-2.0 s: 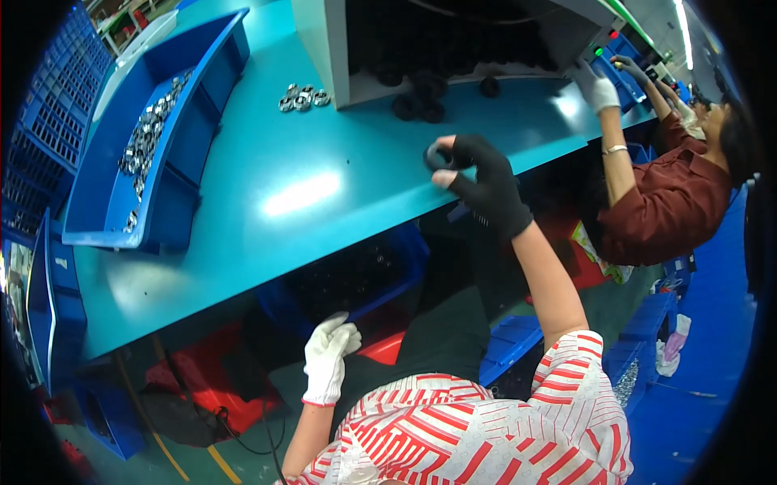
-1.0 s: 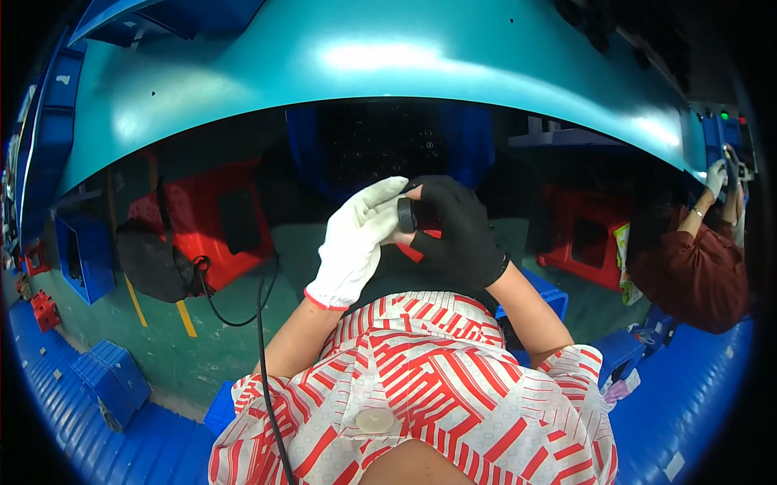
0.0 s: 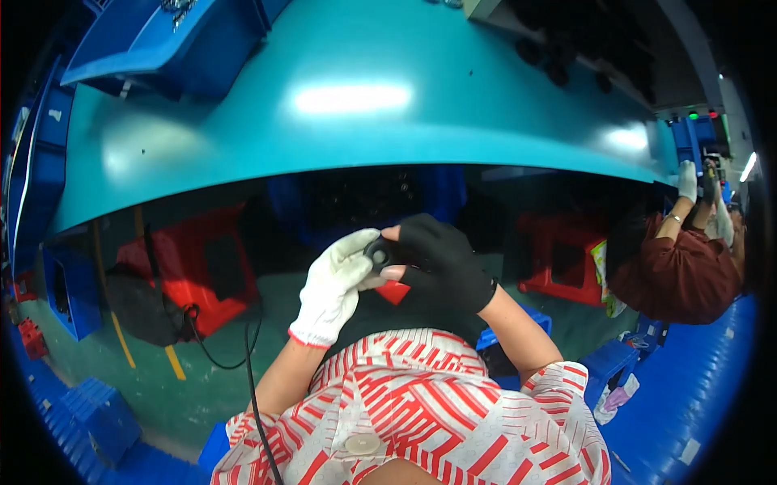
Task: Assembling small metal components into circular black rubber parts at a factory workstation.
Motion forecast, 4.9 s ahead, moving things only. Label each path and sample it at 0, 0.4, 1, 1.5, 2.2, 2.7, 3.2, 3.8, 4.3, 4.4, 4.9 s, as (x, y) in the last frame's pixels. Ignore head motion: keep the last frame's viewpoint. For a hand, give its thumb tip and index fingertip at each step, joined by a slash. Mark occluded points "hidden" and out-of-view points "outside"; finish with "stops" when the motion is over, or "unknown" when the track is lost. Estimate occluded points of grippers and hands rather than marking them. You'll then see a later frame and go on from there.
black rubber ring: (380, 255) (372, 251) (366, 240) (372, 258) (360, 251) (360, 251) (361, 250) (363, 246) (367, 246) (366, 250) (356, 250)
shiny metal hub: hidden outside (377, 204) (383, 261) (371, 258) hidden hidden hidden hidden hidden hidden
left hand: (368, 259)/(371, 232) (360, 257)/(366, 232) (354, 250)/(358, 221) (381, 271)/(367, 237) (367, 268)/(361, 235) (368, 263)/(367, 242) (369, 258)/(369, 243) (368, 258)/(368, 239) (371, 256)/(370, 235) (369, 262)/(375, 232) (370, 269)/(370, 235)
right hand: (398, 267)/(396, 233) (443, 9)/outside (404, 204)/(401, 178) (394, 274)/(397, 251) (372, 272)/(374, 252) (369, 270)/(373, 253) (370, 264)/(374, 249) (368, 260)/(372, 241) (372, 248)/(370, 244) (367, 256)/(369, 247) (366, 256)/(364, 252)

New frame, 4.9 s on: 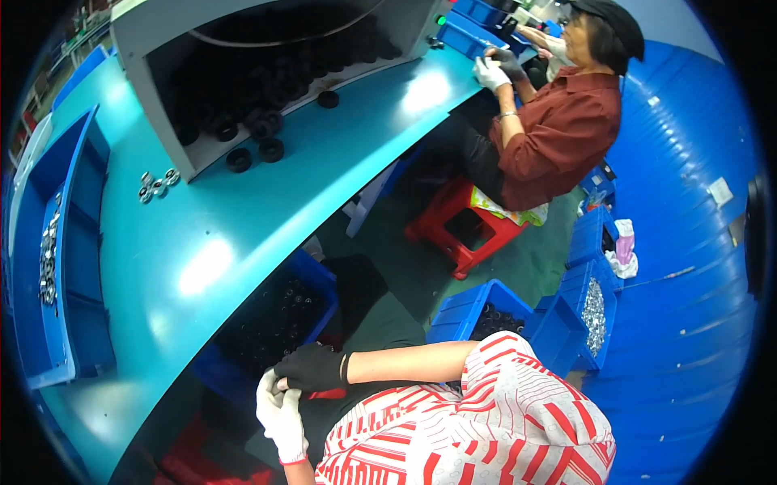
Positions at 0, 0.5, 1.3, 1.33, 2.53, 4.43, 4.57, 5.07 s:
black rubber ring: (278, 386) (299, 383) (293, 382) (293, 383) (284, 391) (286, 388) (288, 387) (290, 382)
left hand: (298, 391)/(278, 368) (316, 386)/(298, 369) (289, 389)/(273, 371) (289, 390)/(275, 370) (297, 387)/(269, 371) (297, 385)/(271, 367) (297, 386)/(271, 367) (285, 391)/(271, 371)
right hand: (287, 385)/(287, 382) (304, 388)/(305, 376) (291, 377)/(288, 376) (292, 378)/(288, 376) (304, 396)/(275, 381) (304, 392)/(278, 380) (306, 392)/(281, 380) (296, 378)/(284, 368)

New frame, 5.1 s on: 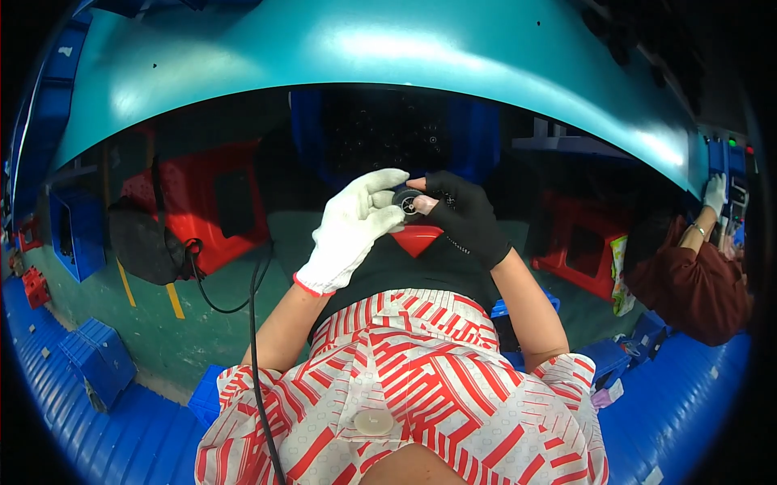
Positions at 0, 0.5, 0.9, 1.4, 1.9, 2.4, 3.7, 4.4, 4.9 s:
black rubber ring: (408, 204) (399, 202) (404, 200) (403, 198) (398, 159) hidden hidden hidden hidden
shiny metal hub: (409, 205) (399, 207) (404, 205) (403, 199) (398, 159) hidden hidden hidden hidden
black rubber ring: hidden hidden hidden hidden hidden (594, 20) (404, 195) (395, 192) (386, 194)
left hand: (400, 208)/(398, 175) (403, 215)/(394, 173) (400, 216)/(399, 172) (399, 215)/(399, 173) (365, 187)/(362, 162) (378, 183)/(376, 159) (395, 210)/(394, 179) (391, 198)/(395, 171) (379, 200)/(383, 175)
right hand: (418, 206)/(412, 185) (410, 210)/(406, 192) (414, 208)/(411, 189) (412, 221)/(417, 180) (407, 192)/(417, 150) (593, 27)/(600, 14) (409, 218)/(419, 172) (518, 8)/outside outside

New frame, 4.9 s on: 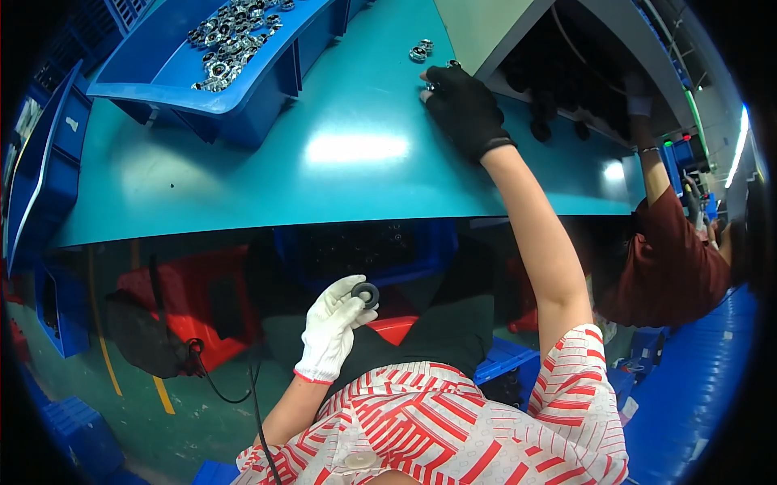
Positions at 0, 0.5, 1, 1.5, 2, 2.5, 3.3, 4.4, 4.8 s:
shiny metal hub: (431, 85) (442, 117) (410, 252) (384, 294) (375, 298) hidden hidden (376, 290) (375, 290)
left hand: (360, 300)/(361, 279) (368, 302)/(370, 280) (367, 296)/(367, 275) (389, 303)/(375, 277) (375, 305)/(365, 281) (364, 288)/(357, 273) (369, 291)/(362, 275) (378, 292)/(377, 282) (379, 292)/(377, 282)
right hand: (432, 93)/(430, 76) (441, 123)/(444, 105) (420, 263)/(415, 230) (396, 311)/(393, 293) (377, 307)/(375, 290) (370, 295)/(372, 283) (367, 297)/(365, 283) (383, 306)/(381, 281) (384, 302)/(382, 282)

